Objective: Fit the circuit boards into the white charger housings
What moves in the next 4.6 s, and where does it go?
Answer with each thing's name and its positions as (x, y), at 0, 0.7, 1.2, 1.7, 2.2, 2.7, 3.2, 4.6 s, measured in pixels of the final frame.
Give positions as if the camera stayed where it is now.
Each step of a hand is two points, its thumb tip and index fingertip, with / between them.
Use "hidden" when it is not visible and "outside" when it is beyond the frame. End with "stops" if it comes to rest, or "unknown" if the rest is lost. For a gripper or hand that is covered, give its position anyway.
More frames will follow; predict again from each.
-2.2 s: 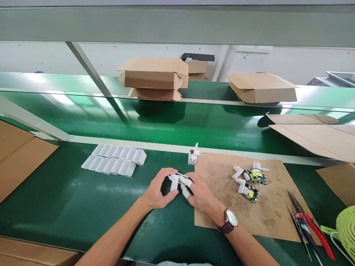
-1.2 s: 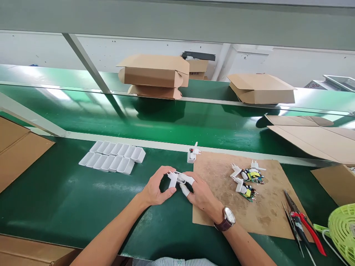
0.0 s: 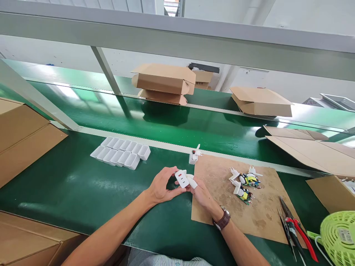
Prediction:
white charger housing with circuit board fitted: (182, 179) (179, 157) (187, 156) stops
white charger housing: (144, 152) (144, 152) (144, 152) (144, 152) (145, 152) (173, 172) (173, 173) (176, 174)
circuit board with white plug cap: (253, 178) (253, 178) (253, 178) (253, 178) (253, 178) (250, 178) (250, 180) (187, 175)
left hand: (183, 188)/(177, 169) (179, 163)/(176, 146) (188, 164)/(189, 152) unknown
right hand: (186, 175)/(177, 177) (200, 168)/(195, 165) (198, 171)/(192, 168) (198, 173)/(192, 169) (197, 172)/(191, 170) (243, 174)/(242, 169) (248, 179)/(244, 166) (192, 182)/(189, 169)

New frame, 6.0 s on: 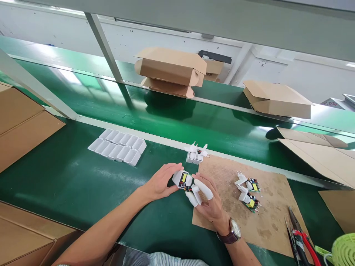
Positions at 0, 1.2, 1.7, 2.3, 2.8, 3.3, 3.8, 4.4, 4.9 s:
white charger housing: (180, 179) (184, 182) (184, 182) (184, 182) (181, 179) (183, 178) (180, 177) (183, 179) (184, 185)
circuit board with white plug cap: (187, 182) (186, 182) (186, 182) (186, 182) (183, 179) (184, 178) (179, 176) (182, 177) (184, 182)
right hand: (192, 190)/(193, 177) (201, 186)/(200, 169) (255, 219)/(246, 197) (203, 181)/(202, 167) (188, 186)/(182, 178) (189, 186)/(182, 180) (187, 186)/(183, 175) (187, 185)/(184, 176) (190, 180)/(180, 179)

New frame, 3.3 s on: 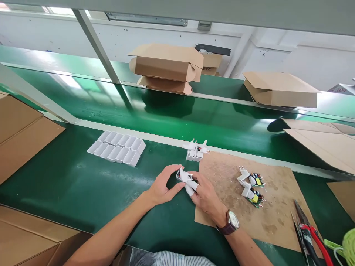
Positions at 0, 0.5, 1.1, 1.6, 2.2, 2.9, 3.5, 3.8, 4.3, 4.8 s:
white charger housing: (183, 176) (179, 176) (183, 177) (184, 183) (176, 162) (184, 153) stops
circuit board with white plug cap: (184, 176) (179, 174) (182, 175) (184, 181) (176, 159) (185, 150) stops
white charger housing: (131, 158) (131, 158) (131, 158) (131, 158) (131, 158) (131, 158) (157, 165) (171, 166) (179, 171) (178, 172)
circuit board with white plug cap: hidden hidden hidden (315, 150) (315, 150) (315, 150) (315, 150) (315, 150) (262, 156) (224, 161)
left hand: (182, 183)/(182, 165) (181, 178)/(175, 175) (181, 182)/(176, 173) (190, 194)/(179, 170) (175, 167)/(167, 150) (181, 163)/(180, 143) (155, 169)/(154, 172) (175, 172)/(170, 174) (179, 185)/(179, 160) (179, 185)/(178, 159)
right hand: (189, 184)/(182, 178) (188, 184)/(183, 174) (187, 183)/(184, 174) (190, 178)/(180, 178) (206, 165)/(204, 160) (202, 162)/(204, 149) (202, 163)/(203, 151) (219, 159)/(219, 148) unknown

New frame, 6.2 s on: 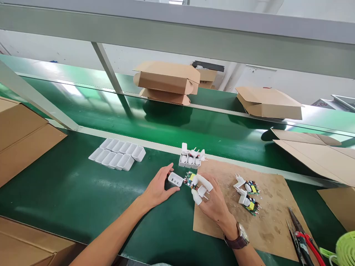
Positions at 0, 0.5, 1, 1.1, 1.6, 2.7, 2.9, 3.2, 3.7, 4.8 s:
white charger housing: (175, 180) (178, 187) (178, 185) (178, 185) (180, 186) (179, 184) (182, 185) stops
circuit board with white plug cap: (190, 179) (203, 181) (197, 189) (197, 189) (197, 190) (173, 196) (178, 190) (187, 184) (191, 185) (187, 183)
left hand: (176, 188)/(173, 163) (178, 194)/(182, 175) (176, 188)/(184, 173) (176, 188)/(184, 173) (177, 189)/(184, 173) (178, 189)/(177, 166) (179, 193)/(175, 165) (181, 196)/(174, 165) (177, 188)/(176, 169) (181, 198)/(172, 166)
right hand: (198, 188)/(195, 175) (199, 190)/(201, 176) (195, 197)/(190, 181) (195, 197)/(190, 180) (195, 196)/(190, 178) (186, 192)/(179, 181) (189, 192)/(182, 185) (189, 192)/(181, 186) (188, 191)/(183, 181) (187, 194)/(180, 187)

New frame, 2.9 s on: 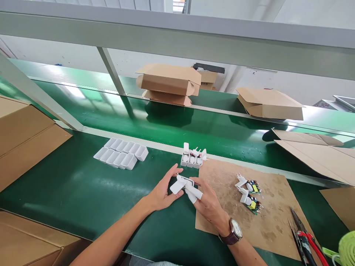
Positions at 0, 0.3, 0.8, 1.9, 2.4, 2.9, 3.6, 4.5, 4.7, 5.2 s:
white charger housing: (184, 183) (184, 183) (183, 184) (184, 185) (184, 184) (186, 189) (183, 183) (185, 188) (186, 188) (172, 175)
circuit board with white plug cap: (183, 182) (183, 181) (182, 182) (183, 182) (185, 181) (186, 186) (185, 180) (186, 185) (186, 185) (172, 173)
left hand: (182, 191)/(177, 164) (184, 194)/(176, 164) (180, 186)/(179, 167) (184, 196)/(175, 165) (187, 203)/(175, 164) (188, 198)/(183, 177) (190, 203)/(178, 167) (188, 196)/(183, 175) (188, 197)/(183, 176) (175, 177)/(167, 158)
right hand: (191, 190)/(184, 183) (191, 190)/(184, 184) (190, 190)/(185, 180) (189, 193)/(182, 185) (189, 187)/(186, 178) (189, 186)/(184, 186) (189, 187)/(186, 179) (190, 184)/(183, 183) (188, 185)/(182, 185) (203, 173)/(201, 169)

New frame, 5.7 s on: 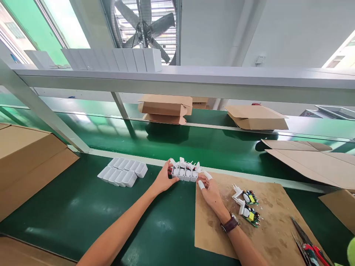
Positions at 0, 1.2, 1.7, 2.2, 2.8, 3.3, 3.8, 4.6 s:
white charger housing: (141, 170) (177, 196) (175, 192) (178, 195) stops
circuit board with white plug cap: (251, 216) (250, 214) (207, 204) (205, 203) (189, 206) stops
circuit board with white plug cap: hidden hidden (267, 168) (267, 168) (267, 168) (263, 161) (248, 183) (250, 181)
left hand: (177, 178)/(172, 160) (176, 202)/(178, 195) (175, 199)/(171, 199) (180, 207)/(182, 182) (177, 203)/(178, 183) stops
right hand: (197, 181)/(197, 172) (251, 219)/(249, 213) (215, 206)/(215, 195) (218, 210)/(200, 197) (230, 180)/(228, 170) (260, 160)/(263, 157) (269, 192)/(264, 188) (254, 180)/(251, 174)

